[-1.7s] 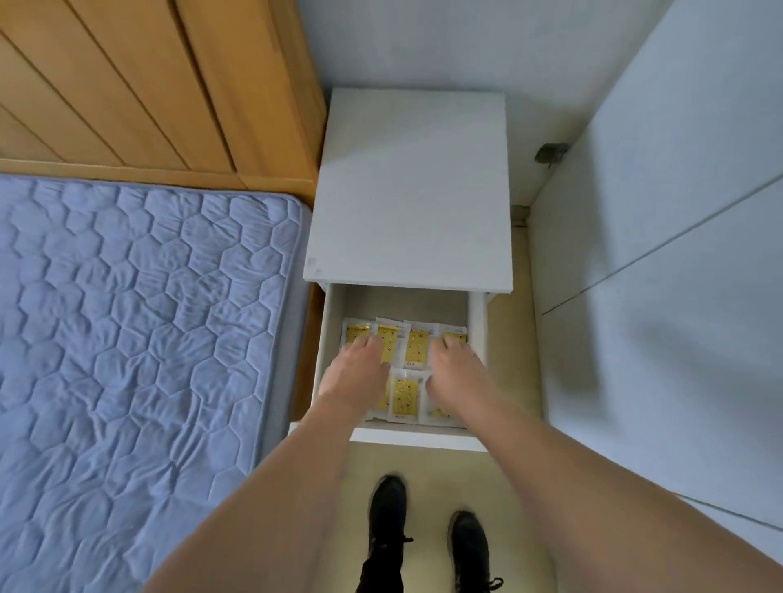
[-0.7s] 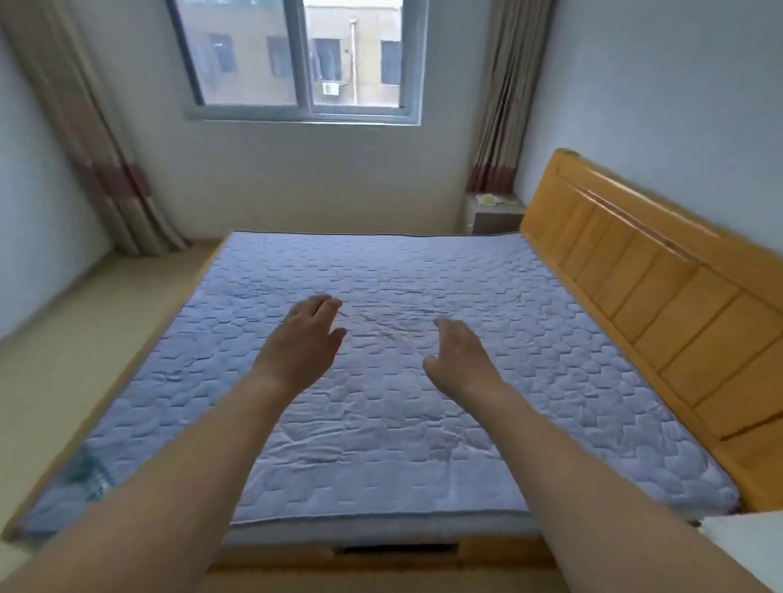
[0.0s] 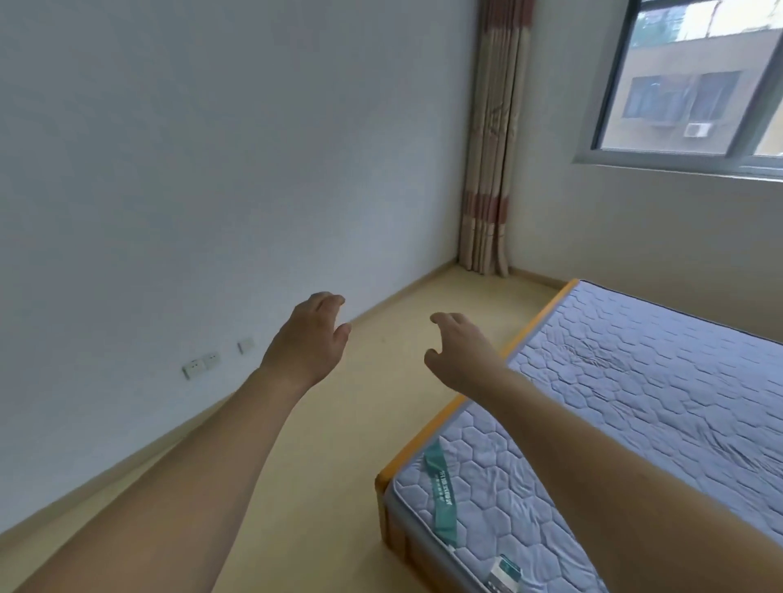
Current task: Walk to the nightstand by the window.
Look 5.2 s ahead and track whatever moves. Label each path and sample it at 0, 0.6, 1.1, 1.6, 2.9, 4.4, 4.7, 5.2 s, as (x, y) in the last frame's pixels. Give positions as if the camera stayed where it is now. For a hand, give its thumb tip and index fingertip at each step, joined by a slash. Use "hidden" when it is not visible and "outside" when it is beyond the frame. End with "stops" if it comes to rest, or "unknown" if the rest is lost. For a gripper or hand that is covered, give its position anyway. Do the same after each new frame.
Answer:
left hand: (345, 322)/(340, 297) (292, 202)/(288, 189) (317, 159)/(315, 150) (386, 151)/(387, 146) (548, 134)/(552, 130) outside outside outside
right hand: (435, 349)/(435, 314) (346, 221)/(348, 206) (355, 176)/(359, 165) (411, 163)/(415, 157) (558, 142)/(567, 138) outside outside outside

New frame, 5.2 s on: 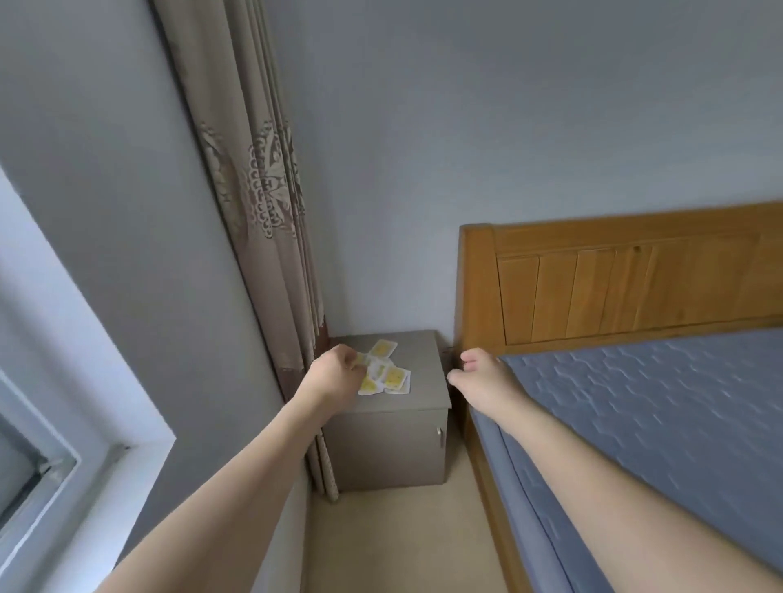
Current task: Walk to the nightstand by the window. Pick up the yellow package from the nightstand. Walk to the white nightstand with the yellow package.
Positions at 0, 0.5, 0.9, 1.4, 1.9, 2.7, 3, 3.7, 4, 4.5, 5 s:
yellow package with white border: (368, 385) (368, 385) (366, 378) (360, 377) (374, 310) (632, 325) outside hidden hidden hidden hidden
yellow package with white border: (395, 378) (395, 378) (393, 373) (399, 380) (424, 322) (707, 395) hidden hidden hidden hidden hidden
left hand: (360, 365)/(357, 358) (352, 333)/(350, 333) (373, 378)/(360, 379) (362, 378)/(360, 378) (371, 308)/(373, 313) (622, 314)/(624, 321) outside unknown
right hand: (452, 372)/(463, 351) (405, 326)/(412, 322) (389, 368)/(394, 372) (396, 378)/(404, 379) (423, 315)/(427, 316) (704, 388)/(703, 384) unknown

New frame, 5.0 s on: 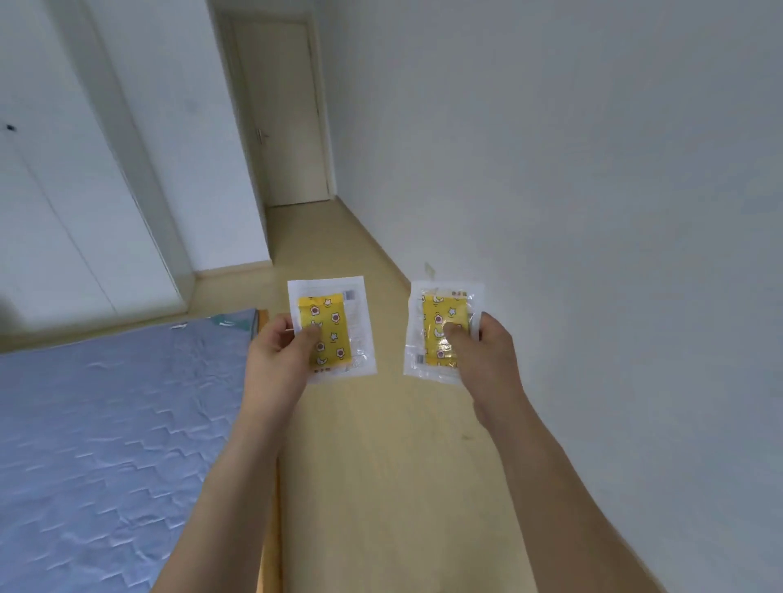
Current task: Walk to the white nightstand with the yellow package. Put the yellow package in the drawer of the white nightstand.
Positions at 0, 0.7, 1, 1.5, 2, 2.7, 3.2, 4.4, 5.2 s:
yellow package with white border: (330, 329) (370, 186) (350, 161) (283, 153) (228, 147) (102, 158) (0, 178) outside outside
yellow package with white border: (444, 330) (414, 189) (384, 166) (312, 152) (247, 150) (120, 155) (21, 169) outside outside
left hand: (315, 327)/(320, 319) (360, 191)/(363, 187) (340, 165)/(342, 162) (275, 160)/(277, 156) (220, 153)/(223, 150) (94, 162)/(89, 160) outside outside outside
right hand: (450, 329)/(446, 332) (419, 183)/(417, 177) (387, 161)/(385, 157) (313, 148)/(311, 148) (249, 148)/(248, 150) (121, 156)/(119, 157) (18, 170)/(15, 170) outside outside

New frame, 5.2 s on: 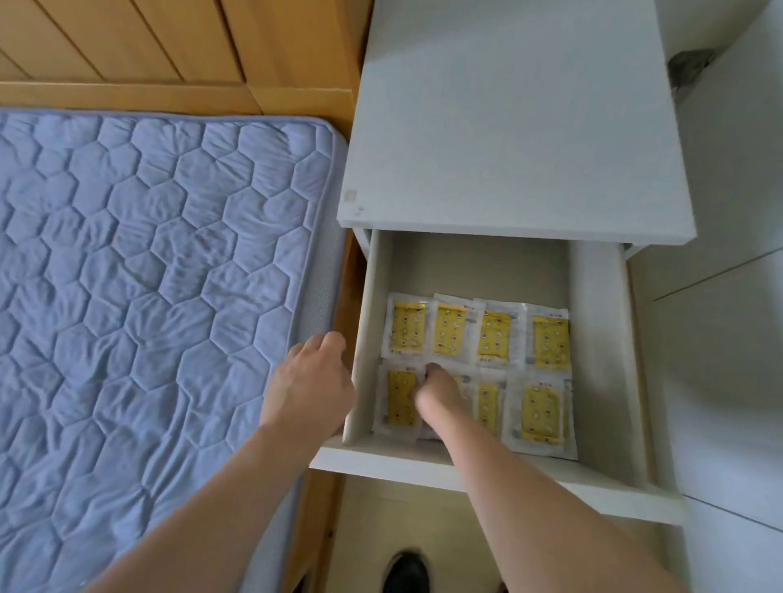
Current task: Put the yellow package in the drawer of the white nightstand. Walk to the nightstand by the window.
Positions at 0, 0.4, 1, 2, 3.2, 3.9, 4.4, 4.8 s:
yellow package with white border: (450, 394) (439, 425) hidden hidden hidden hidden hidden hidden
left hand: (334, 352)/(344, 348) (288, 361)/(295, 357) unknown
right hand: (428, 394)/(423, 369) (444, 385)/(435, 370) unknown

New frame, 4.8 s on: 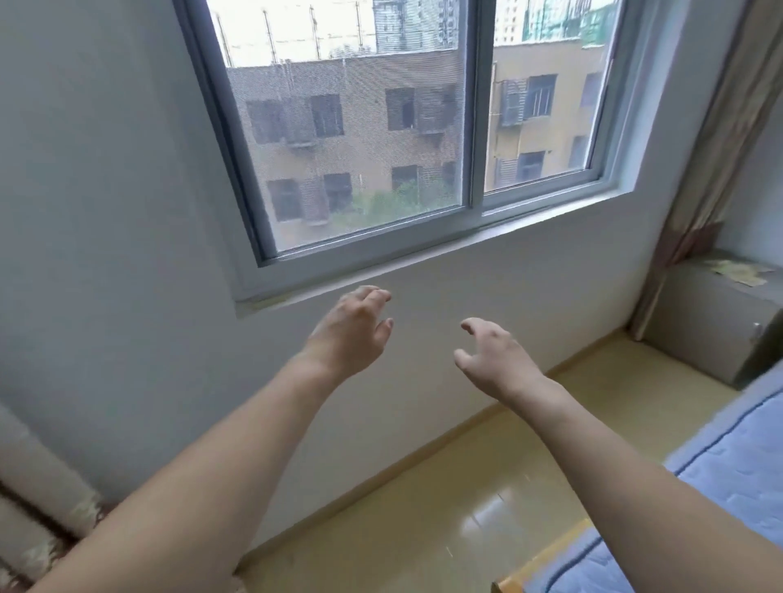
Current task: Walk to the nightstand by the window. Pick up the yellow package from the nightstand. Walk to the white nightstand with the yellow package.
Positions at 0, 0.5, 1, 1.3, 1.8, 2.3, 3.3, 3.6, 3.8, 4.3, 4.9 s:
yellow package with white border: hidden hidden hidden hidden (740, 268) (740, 268) (741, 272) (756, 251) outside outside outside
yellow package with white border: hidden hidden hidden (748, 277) (748, 277) (748, 277) (744, 286) (767, 268) outside outside (769, 268)
left hand: (388, 319)/(385, 293) (479, 223)/(481, 212) (593, 200)/(597, 198) (649, 178)/(654, 174) (704, 178)/(705, 180) (754, 197)/(749, 200) (737, 269)/(736, 269) (751, 250)/(752, 251) outside outside outside
right hand: (459, 351)/(463, 323) (519, 244)/(527, 233) (624, 223)/(637, 217) (690, 194)/(704, 189) (746, 192)/(760, 189) outside (746, 281)/(751, 289) (779, 268)/(776, 269) outside outside (759, 255)/(759, 260)

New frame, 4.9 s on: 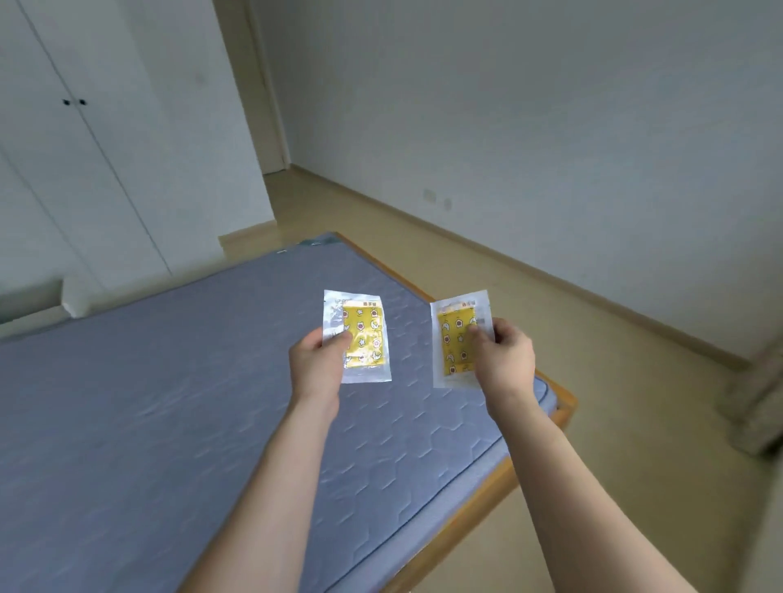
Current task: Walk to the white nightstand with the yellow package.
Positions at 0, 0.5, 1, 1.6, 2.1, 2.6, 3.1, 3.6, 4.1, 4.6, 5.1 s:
yellow package with white border: (360, 336) (561, 225) (644, 173) (547, 138) (493, 124) (422, 118) (366, 109) (310, 105) (248, 115) (182, 122) (97, 148)
yellow package with white border: (461, 339) (634, 234) (703, 183) (581, 138) (517, 124) (436, 111) (378, 106) (314, 104) (252, 112) (181, 121) (97, 142)
left hand: (352, 338)/(354, 327) (558, 219)/(561, 219) (645, 167)/(651, 165) (547, 137)/(550, 132) (492, 123)/(493, 119) (420, 121)/(419, 117) (364, 111)/(363, 109) (307, 110)/(306, 107) (245, 120)/(242, 118) (180, 127)/(176, 127) (95, 155)/(91, 153)
right hand: (481, 330)/(473, 342) (657, 221)/(649, 231) (722, 171)/(716, 180) (589, 129)/(586, 136) (520, 119)/(518, 121) (437, 109)/(436, 111) (379, 103)/(378, 106) (313, 104)/(315, 108) (249, 112)/(249, 114) (178, 121)/(179, 126) (93, 143)/(92, 143)

